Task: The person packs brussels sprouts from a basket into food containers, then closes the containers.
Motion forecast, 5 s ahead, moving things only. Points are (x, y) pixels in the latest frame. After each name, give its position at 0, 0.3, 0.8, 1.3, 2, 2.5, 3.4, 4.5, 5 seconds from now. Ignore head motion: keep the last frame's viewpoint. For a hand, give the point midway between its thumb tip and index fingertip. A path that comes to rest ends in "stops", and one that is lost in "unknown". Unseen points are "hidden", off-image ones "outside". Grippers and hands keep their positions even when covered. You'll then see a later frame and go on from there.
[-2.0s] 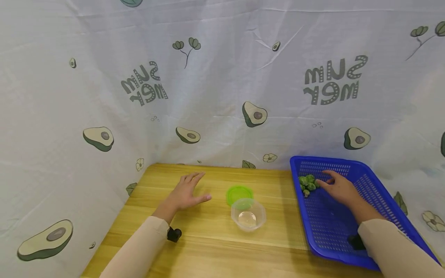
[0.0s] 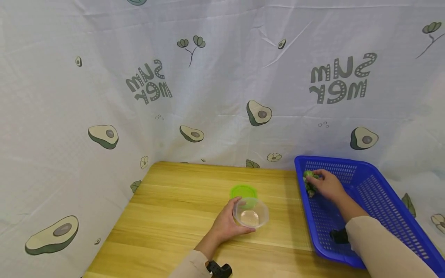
round green brussels sprout: (308, 175) (309, 170) (296, 161) (267, 180) (258, 206) (255, 215) (254, 220) stops
right hand: (320, 175) (320, 171) (305, 163) (277, 182) (267, 209) (264, 213) (275, 189) (336, 181) (337, 184)

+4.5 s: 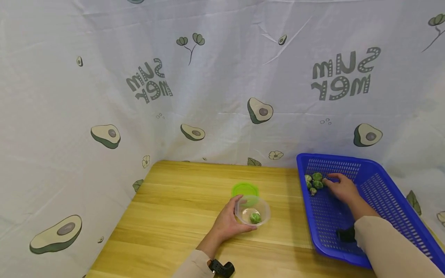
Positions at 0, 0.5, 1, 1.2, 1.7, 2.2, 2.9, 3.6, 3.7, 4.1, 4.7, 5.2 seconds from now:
small pale brussels sprout: (325, 181) (325, 181) (325, 181) (325, 181) (327, 168) (313, 154) (279, 167) (262, 193) (261, 196) (260, 203) (253, 210) (253, 210)
right hand: (339, 178) (340, 182) (341, 182) (341, 182) (341, 169) (323, 155) (289, 171) (273, 197) (271, 199) (269, 206) (270, 205) (282, 186)

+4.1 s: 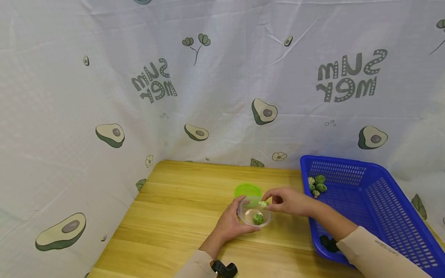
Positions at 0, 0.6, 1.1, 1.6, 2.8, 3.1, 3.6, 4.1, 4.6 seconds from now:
small pale brussels sprout: (264, 205) (256, 211) stops
green brussels sprout: (321, 188) (321, 188) (321, 188) (321, 188) (321, 188) (322, 187) (322, 188) (321, 179) (310, 161)
right hand: (273, 208) (274, 207) (286, 188) (317, 169) (336, 189) (336, 190) (337, 192) (335, 184) (324, 164)

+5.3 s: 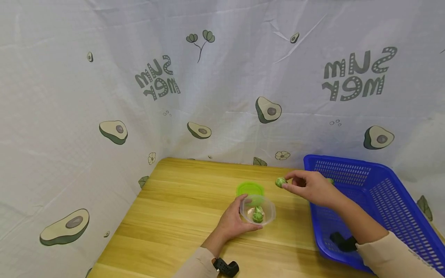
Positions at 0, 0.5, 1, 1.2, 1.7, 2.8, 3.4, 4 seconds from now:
green brussels sprout: (281, 182) (269, 197) (266, 202) (265, 212) stops
right hand: (292, 186) (280, 201) (276, 205) (276, 205) (283, 193) (346, 183) stops

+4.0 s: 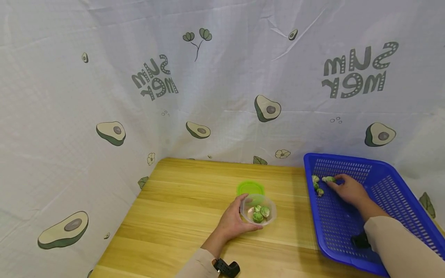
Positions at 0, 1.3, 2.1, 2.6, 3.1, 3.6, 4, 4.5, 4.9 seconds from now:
oblong brussels sprout with pale stem: (329, 180) (311, 159) (273, 199) (266, 208) (266, 213) (263, 218) stops
right hand: (345, 182) (323, 162) (283, 202) (275, 211) (275, 214) (275, 211) (281, 196) (319, 170) (337, 180)

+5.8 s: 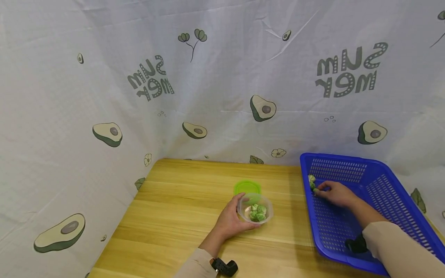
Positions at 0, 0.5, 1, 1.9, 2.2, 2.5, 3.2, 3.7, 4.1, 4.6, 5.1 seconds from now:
tiny yellowish brussels sprout: (316, 191) (321, 182) (310, 169) (270, 191) (265, 199) (263, 206) (249, 209) stops
right hand: (329, 192) (334, 184) (320, 170) (280, 195) (273, 202) (271, 208) (270, 201) (285, 182) (316, 162) (327, 180) (325, 187)

